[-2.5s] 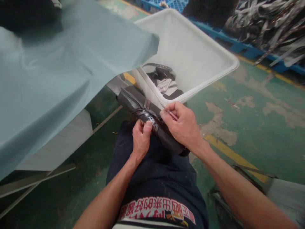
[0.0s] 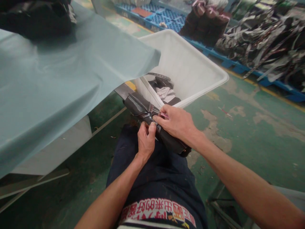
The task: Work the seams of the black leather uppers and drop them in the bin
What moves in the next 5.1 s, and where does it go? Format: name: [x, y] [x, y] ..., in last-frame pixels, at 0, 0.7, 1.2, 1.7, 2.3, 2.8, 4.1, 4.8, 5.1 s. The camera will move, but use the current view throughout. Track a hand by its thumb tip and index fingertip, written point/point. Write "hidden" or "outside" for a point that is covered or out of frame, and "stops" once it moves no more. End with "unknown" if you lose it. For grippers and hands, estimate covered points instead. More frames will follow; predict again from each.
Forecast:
small metal thread snips: [162, 114] [160, 109] [157, 107] [159, 108] [161, 110] [164, 111] [168, 111] stops
left hand: [153, 122]/[154, 127] [152, 121]/[146, 130] [155, 121]/[141, 120] [153, 120]/[142, 120] [154, 119]/[139, 117] [152, 115]/[140, 115] [151, 118]/[141, 116] stops
right hand: [157, 116]/[161, 118] [150, 115]/[162, 118] [149, 115]/[159, 112] [150, 115]/[161, 116] [157, 115]/[162, 116] [157, 114]/[164, 118] [158, 113]/[164, 117] [159, 111]/[166, 117] [160, 111]/[166, 117]

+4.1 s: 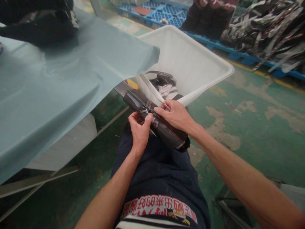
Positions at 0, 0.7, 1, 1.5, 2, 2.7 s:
left hand: [150, 114]/[140, 113] [150, 113]/[140, 113] [150, 114]/[140, 113] [149, 115]/[141, 115] [149, 114]/[142, 115] [148, 115]/[145, 117]
right hand: [155, 108]/[162, 112] [157, 107]/[164, 113] [158, 106]/[165, 113] [160, 106]/[168, 114] stops

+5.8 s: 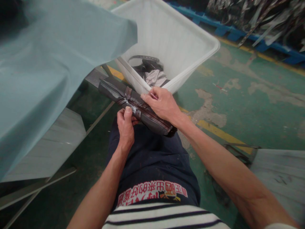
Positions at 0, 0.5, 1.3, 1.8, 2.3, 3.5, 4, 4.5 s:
right hand: [141, 94]/[150, 101] [141, 94]/[150, 101] [143, 92]/[152, 101] [143, 93]/[151, 102] [143, 93]/[151, 101] [144, 91]/[154, 101] [146, 90]/[156, 102] [146, 92]/[158, 102]

